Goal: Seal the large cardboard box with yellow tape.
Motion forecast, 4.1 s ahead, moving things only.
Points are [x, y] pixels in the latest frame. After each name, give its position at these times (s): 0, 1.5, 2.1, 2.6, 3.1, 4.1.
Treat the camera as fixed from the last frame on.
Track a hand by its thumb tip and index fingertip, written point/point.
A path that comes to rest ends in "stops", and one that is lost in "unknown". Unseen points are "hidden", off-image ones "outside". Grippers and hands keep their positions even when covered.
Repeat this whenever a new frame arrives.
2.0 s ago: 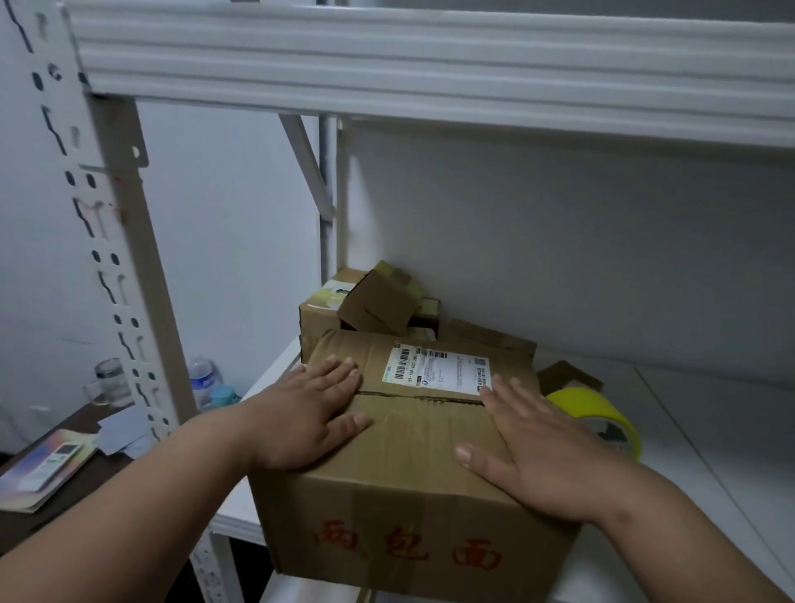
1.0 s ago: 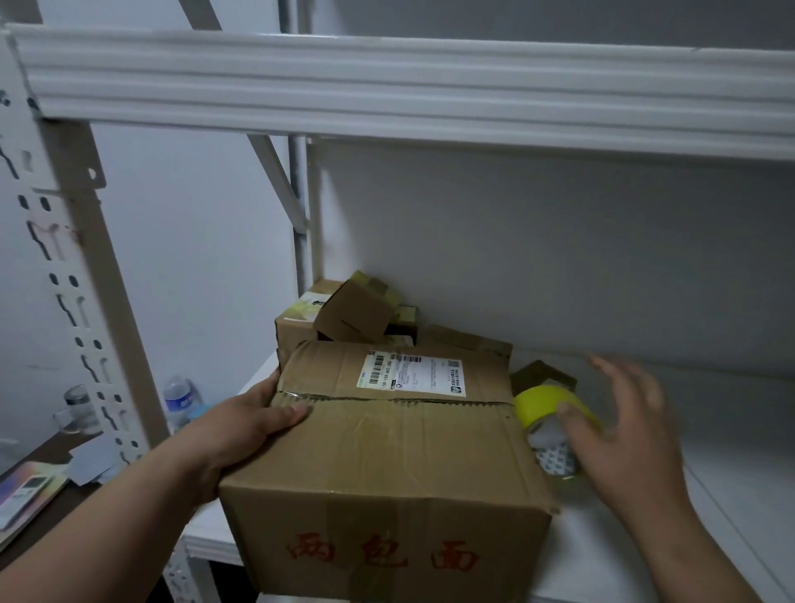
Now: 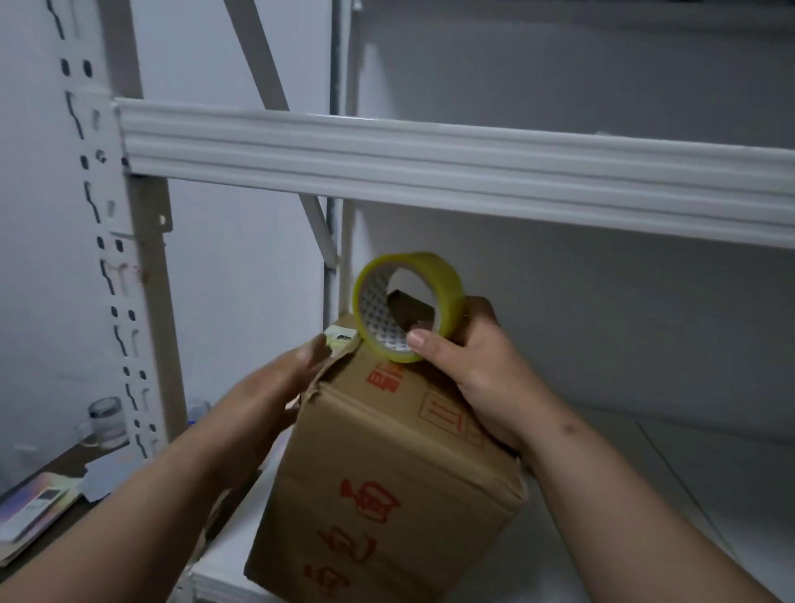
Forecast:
large cardboard box with red characters: [385, 472] [339, 451] [341, 445] [406, 474] [408, 517] [430, 527]
yellow tape roll: [407, 307] [524, 385] [485, 443] [465, 342] [352, 394] [570, 458]
left hand: [322, 339]/[344, 341] [313, 371]/[327, 335] [311, 357]/[333, 328] [327, 435]/[340, 409] [354, 452]/[351, 391] [345, 442]/[355, 397]
right hand: [401, 327]/[426, 313] [520, 353]/[511, 318] [522, 418]/[480, 417] [508, 344]/[477, 320] [352, 430]/[372, 366] [564, 441]/[543, 392]

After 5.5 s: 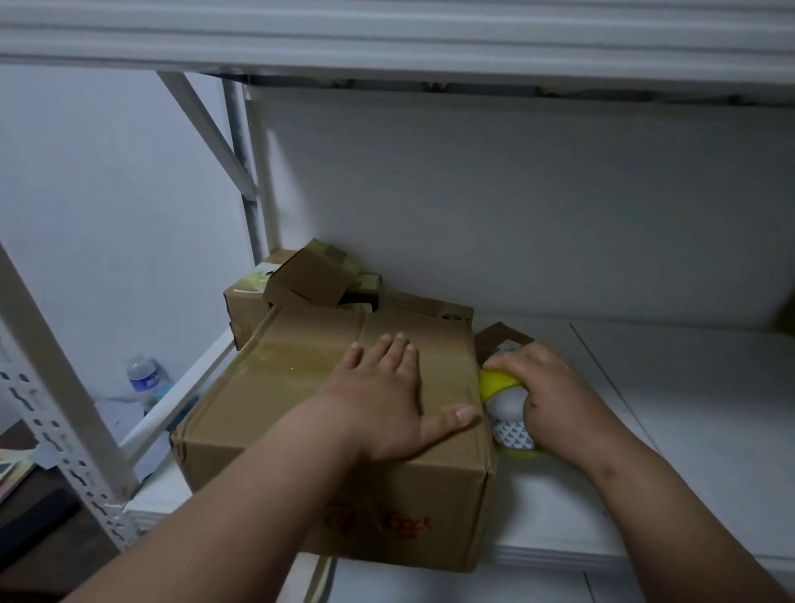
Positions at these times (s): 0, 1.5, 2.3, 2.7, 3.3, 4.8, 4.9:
large cardboard box with red characters: [342, 429] [361, 371] [258, 406] [262, 397] [226, 389] [350, 434] [350, 432]
yellow tape roll: [512, 410] [464, 241] [136, 233] [338, 236] [397, 345] [417, 327] [431, 327]
left hand: [470, 408]/[416, 338] [234, 376]/[246, 354] [173, 314]/[188, 248] [165, 317]/[188, 257] [146, 300]/[208, 271] [261, 379]/[253, 318] [266, 380]/[256, 319]
right hand: [537, 399]/[483, 362] [458, 306]/[486, 245] [186, 253]/[224, 228] [363, 220]/[354, 159] [398, 363]/[395, 312] [422, 322]/[404, 267] [442, 322]/[413, 281]

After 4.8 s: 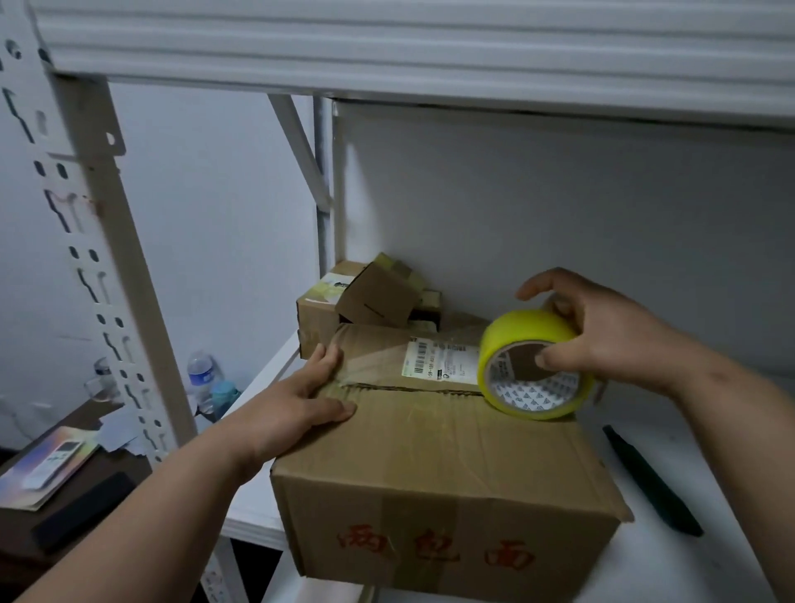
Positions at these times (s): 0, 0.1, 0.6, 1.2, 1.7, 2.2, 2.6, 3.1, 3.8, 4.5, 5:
large cardboard box with red characters: [441, 466] [440, 463] [434, 460] [435, 463] [433, 459] [432, 462] [443, 471] [421, 436] [423, 424] [419, 432] [418, 435]
yellow tape roll: [535, 364] [549, 366] [639, 392] [612, 431] [639, 427] [639, 427] [639, 427] [617, 444] [619, 454] [611, 483] [635, 563]
left hand: [354, 398]/[344, 335] [361, 400]/[346, 335] [358, 392]/[350, 338] [428, 407]/[385, 343] [433, 413]/[427, 361] [429, 420]/[418, 362] [481, 525]/[454, 390] [395, 463]/[437, 378] [504, 504]/[456, 391] [520, 464]/[507, 382] [526, 470]/[505, 383]
right hand: [530, 357]/[514, 297] [550, 358]/[525, 314] [664, 379]/[606, 336] [634, 428]/[583, 377] [420, 444]/[429, 374] [491, 431]/[516, 370] [528, 416]/[541, 359] [568, 414]/[583, 394] [592, 401]/[579, 393] [609, 445]/[583, 450] [598, 486]/[588, 504]

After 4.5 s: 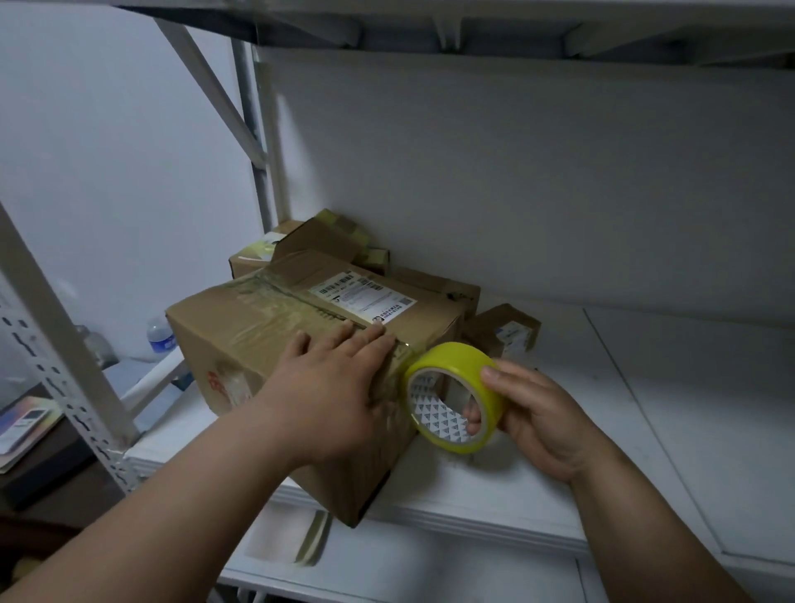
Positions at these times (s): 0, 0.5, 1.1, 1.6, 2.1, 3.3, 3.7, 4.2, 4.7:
yellow tape roll: [453, 398] [474, 467] [497, 451] [484, 444] [476, 441] [497, 470] [515, 486] [448, 589] outside
green utility knife: [565, 424] [565, 424] [565, 424] [554, 394] [492, 378] [513, 394] [568, 427] stops
left hand: [398, 393]/[397, 319] [401, 397]/[395, 320] [463, 439]/[445, 422] [458, 414]/[431, 400] [453, 420]/[438, 403] [463, 417]/[469, 422] [480, 422]/[495, 432] [428, 492]/[430, 505] [195, 543]/[201, 560]
right hand: [481, 371]/[461, 379] [474, 410]/[468, 428] [489, 405]/[479, 386] [557, 412]/[557, 402] [512, 383]/[469, 353] [554, 397]/[508, 377] [496, 417]/[490, 423] [435, 492]/[439, 501] [210, 544]/[198, 548]

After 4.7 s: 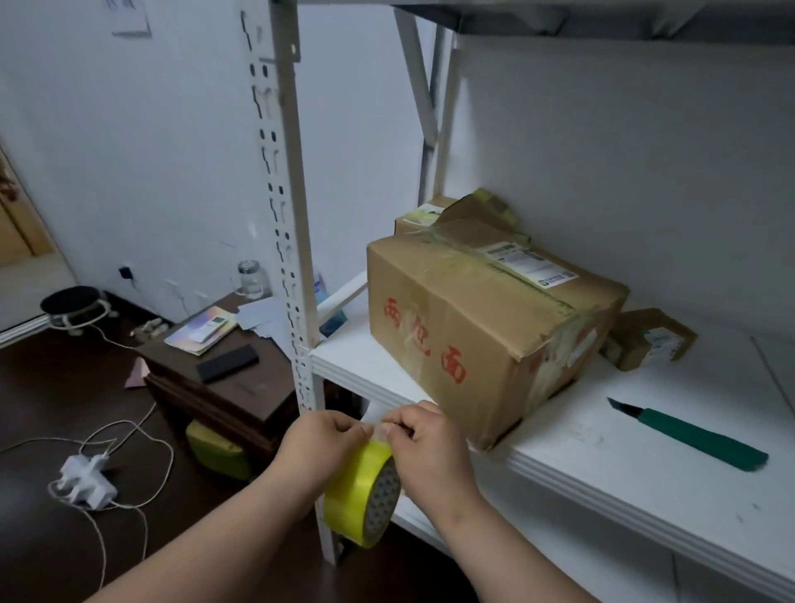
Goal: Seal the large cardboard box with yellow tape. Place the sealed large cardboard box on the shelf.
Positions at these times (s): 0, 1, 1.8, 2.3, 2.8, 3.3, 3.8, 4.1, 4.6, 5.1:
large cardboard box with red characters: [491, 329] [491, 329] [491, 329] [491, 329] [473, 327] [458, 329] [458, 330] [458, 328] [459, 337] [605, 342]
yellow tape roll: [363, 492] [328, 405] [323, 396] [329, 391] [335, 386] stops
left hand: [371, 419]/[372, 433] [342, 361]/[358, 336] [349, 353]/[366, 341] [508, 297]/[504, 264] [577, 315]/[522, 299] [572, 333]/[529, 292] [558, 349]/[532, 281] [545, 293]/[549, 257] [396, 238]/[382, 251] [572, 196]/[536, 199]
right hand: [385, 422]/[376, 422] [361, 352]/[366, 358] [365, 371]/[361, 362] [589, 304]/[578, 289] [581, 316]/[575, 286] [573, 327]/[572, 292] [581, 312]/[562, 282] [575, 300]/[586, 266] [565, 296]/[582, 309] outside

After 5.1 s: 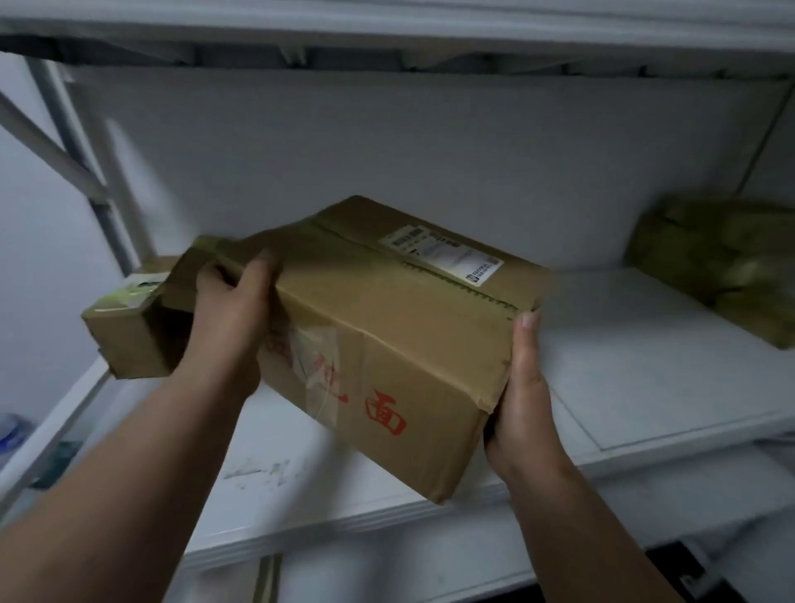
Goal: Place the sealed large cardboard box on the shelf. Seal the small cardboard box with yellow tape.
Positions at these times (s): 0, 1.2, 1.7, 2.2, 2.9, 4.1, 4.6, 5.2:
large cardboard box with red characters: [385, 342] [648, 311] [637, 275] [614, 261] stops
small cardboard box with white and blue label: [415, 324] [415, 324] [415, 324] [415, 324] [404, 330] [362, 383] [323, 432] [293, 441]
left hand: [264, 245]/[236, 253] [693, 257]/[647, 249] [684, 259]/[663, 230] [639, 271]/[606, 251] [394, 330]/[390, 317] [306, 372]/[304, 353] [286, 434]/[299, 413] [261, 457]/[251, 409]
right hand: [514, 309]/[503, 294] [717, 295]/[762, 282] [712, 273]/[706, 254] [654, 296]/[644, 281] [440, 354]/[428, 347] [355, 398]/[351, 374] [319, 465]/[315, 437] [282, 462]/[276, 440]

